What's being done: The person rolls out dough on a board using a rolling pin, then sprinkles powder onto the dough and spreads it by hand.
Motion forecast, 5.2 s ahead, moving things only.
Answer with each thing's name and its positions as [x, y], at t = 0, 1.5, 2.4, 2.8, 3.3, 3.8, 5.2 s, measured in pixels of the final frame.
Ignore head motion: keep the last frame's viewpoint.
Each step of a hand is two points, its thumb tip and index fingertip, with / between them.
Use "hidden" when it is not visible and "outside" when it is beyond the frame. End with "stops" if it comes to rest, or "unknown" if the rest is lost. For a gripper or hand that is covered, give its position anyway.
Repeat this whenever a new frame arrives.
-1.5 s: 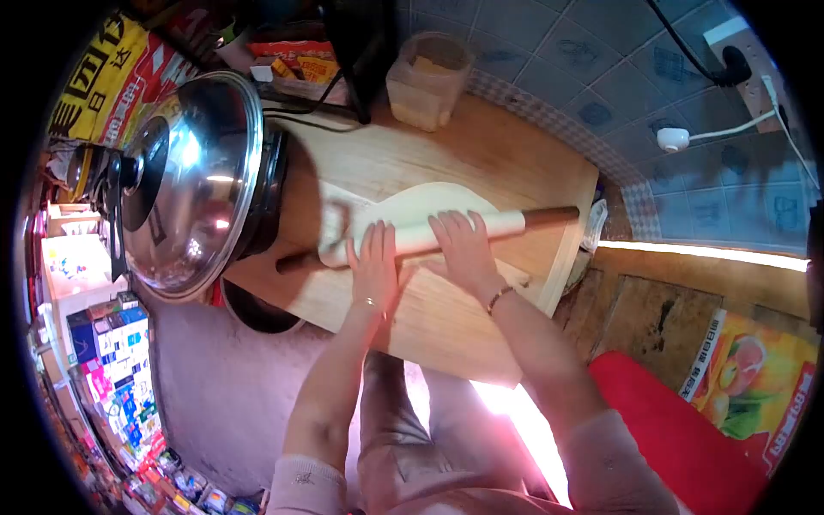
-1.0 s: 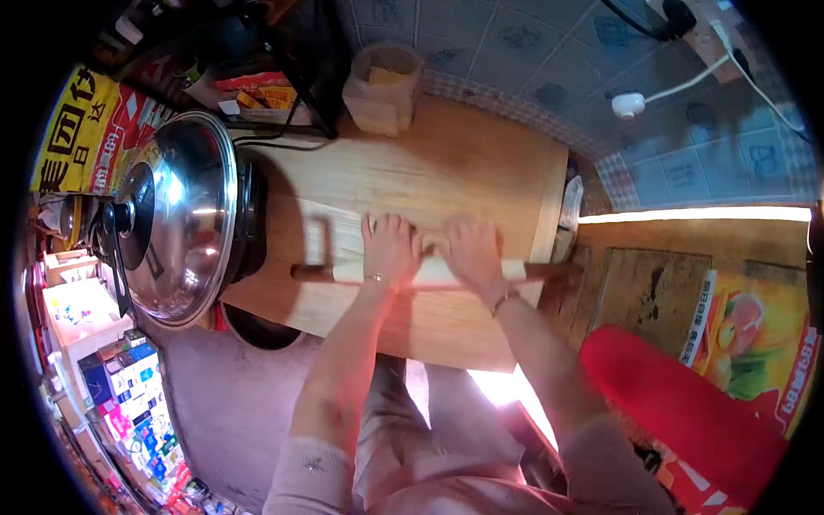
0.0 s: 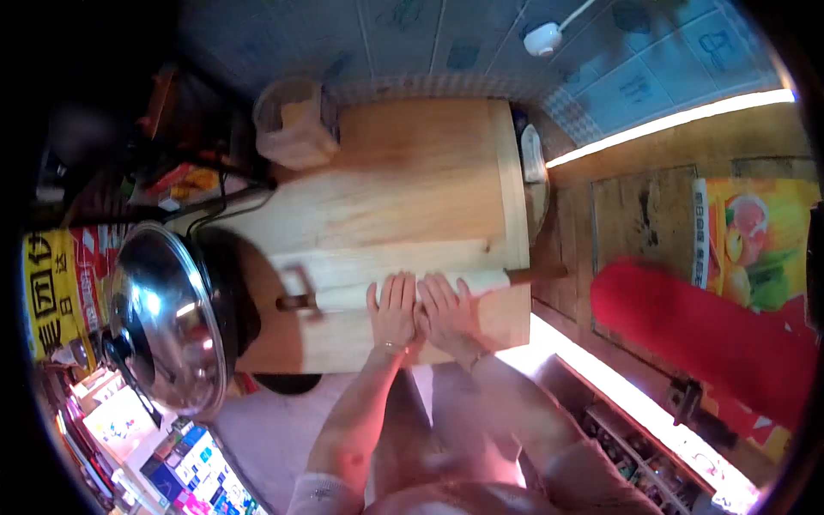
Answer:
long wooden rolling pin: [418, 291] [424, 217] [404, 311] [419, 303] [405, 278] [418, 300] [409, 243]
round sheet of dough: [416, 291] [424, 217] [403, 275] [396, 279] [385, 252] [389, 262] [406, 243]
left hand: [415, 285]/[407, 260] [394, 151]/[381, 140] [380, 327]/[377, 300] [406, 317]/[397, 296] [401, 269]/[374, 242] [400, 298]/[375, 275] [397, 251]/[378, 230]
right hand: [417, 308]/[421, 283] [492, 169]/[501, 152] [520, 319]/[532, 301] [474, 300]/[478, 316] [384, 246]/[386, 235] [407, 302]/[398, 265] [423, 249]/[426, 220]

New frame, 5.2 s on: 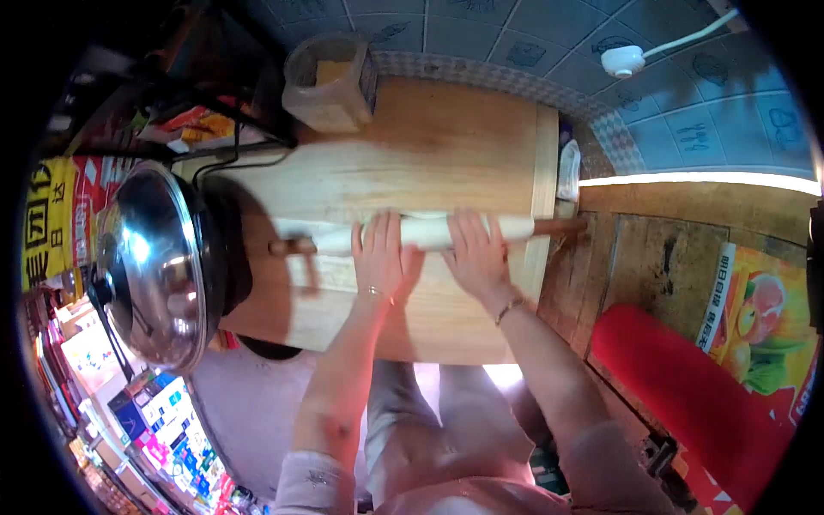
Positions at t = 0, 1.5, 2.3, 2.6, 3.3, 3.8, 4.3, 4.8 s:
long wooden rolling pin: [427, 234] [449, 244] [435, 311] [443, 219] [392, 352] [421, 344] [428, 356] [415, 342]
round sheet of dough: [425, 234] [432, 231] [433, 310] [442, 218] [394, 313] [386, 311] [377, 318] [374, 304]
left hand: [413, 240]/[397, 214] [399, 222]/[394, 198] [415, 283]/[409, 258] [384, 197]/[369, 179] [355, 356]/[348, 333] [400, 363]/[385, 340] [437, 386]/[412, 356] [403, 339]/[372, 310]
right hand: [441, 245]/[451, 214] [446, 260]/[466, 236] [454, 300]/[468, 281] [556, 233]/[568, 220] [510, 368]/[526, 362] [443, 347]/[448, 345] [428, 382]/[415, 349] [397, 339]/[385, 302]

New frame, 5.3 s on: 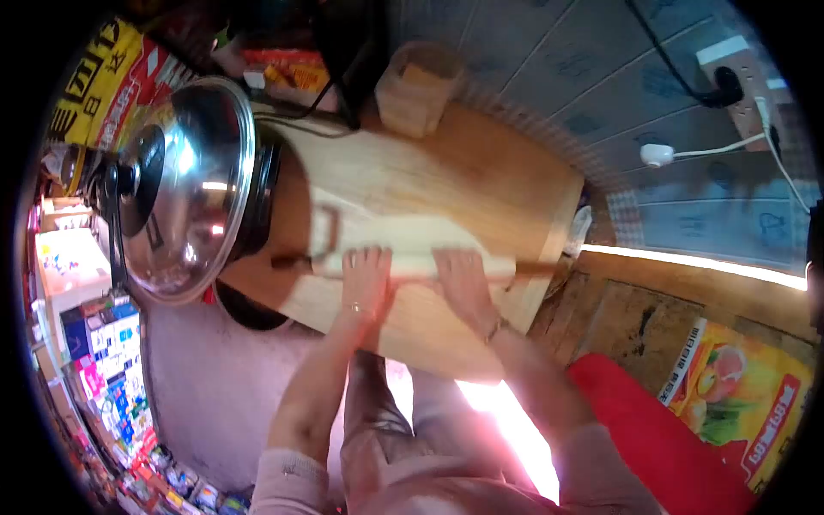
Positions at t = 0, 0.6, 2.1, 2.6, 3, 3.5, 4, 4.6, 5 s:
long wooden rolling pin: [416, 267] [471, 187] hidden hidden hidden hidden hidden hidden hidden
round sheet of dough: [415, 252] [468, 187] [406, 241] stops
left hand: [401, 279]/[385, 247] [443, 176]/[425, 144] [541, 303]/[533, 295] unknown
right hand: [430, 280]/[440, 252] [546, 239]/[563, 224] unknown

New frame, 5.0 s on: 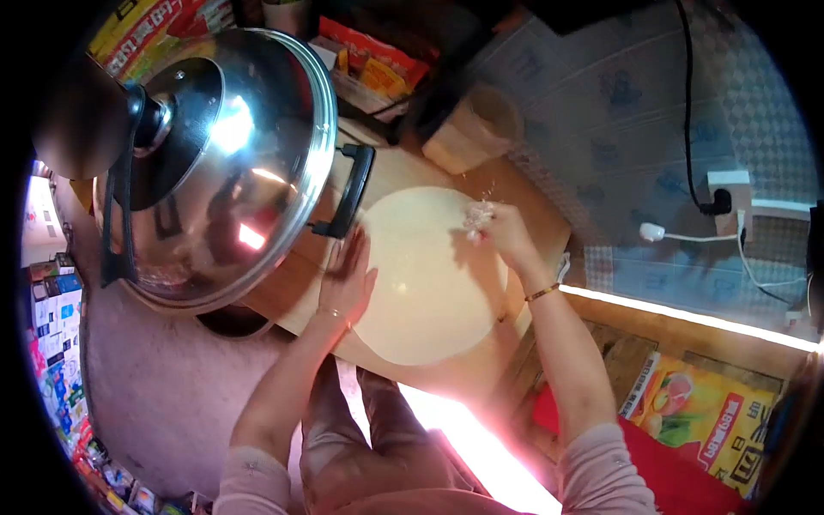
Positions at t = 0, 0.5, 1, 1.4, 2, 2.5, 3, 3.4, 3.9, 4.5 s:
left hand: [373, 266]/[362, 231] [468, 348]/[480, 316] [478, 240]/[473, 208] [387, 321]/[380, 281] [349, 302]/[336, 265] [350, 290]/[336, 256] [354, 289]/[341, 252] stops
right hand: [478, 205]/[471, 202] [543, 252]/[531, 247] [527, 240]/[518, 233] [467, 303]/[457, 295] [377, 353]/[374, 312] [342, 305]/[334, 274] [463, 267]/[471, 238] [471, 106]/[463, 100] [496, 167]/[489, 170] [426, 222]/[438, 191]

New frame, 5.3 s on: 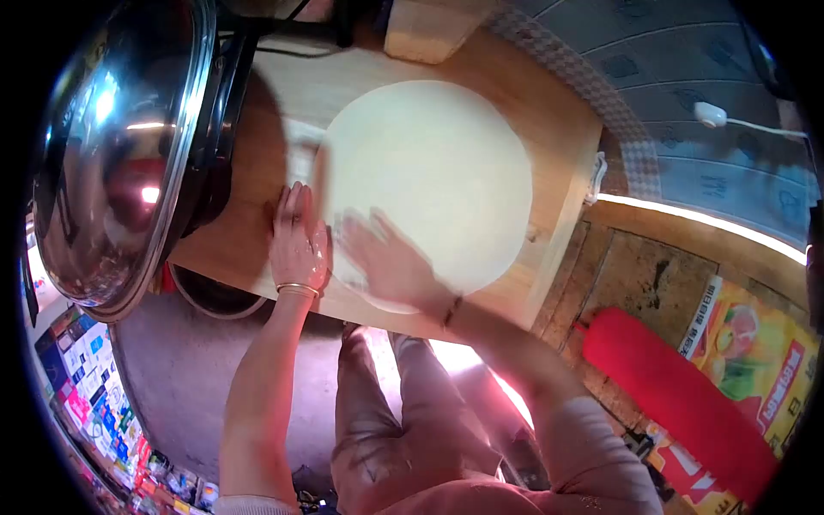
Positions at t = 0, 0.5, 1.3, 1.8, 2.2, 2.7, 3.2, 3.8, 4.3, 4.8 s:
round sheet of dough: [422, 196] [422, 196] [423, 198] [448, 216] stops
left hand: [326, 226]/[306, 190] [325, 224]/[303, 189] [323, 252]/[323, 260] [440, 214]/[408, 182] [527, 245]/[489, 198] [294, 362]/[282, 338] [287, 423]/[295, 417] [287, 422]/[293, 415] [270, 431]/[276, 421] unknown
right hand: [354, 277]/[346, 228] [365, 163]/[382, 118] [510, 200]/[506, 199] [545, 241]/[543, 231] [538, 247]/[503, 214] [496, 372]/[477, 315] [327, 38]/[347, 42] [353, 24]/[370, 26] [365, 16]/[373, 24] unknown

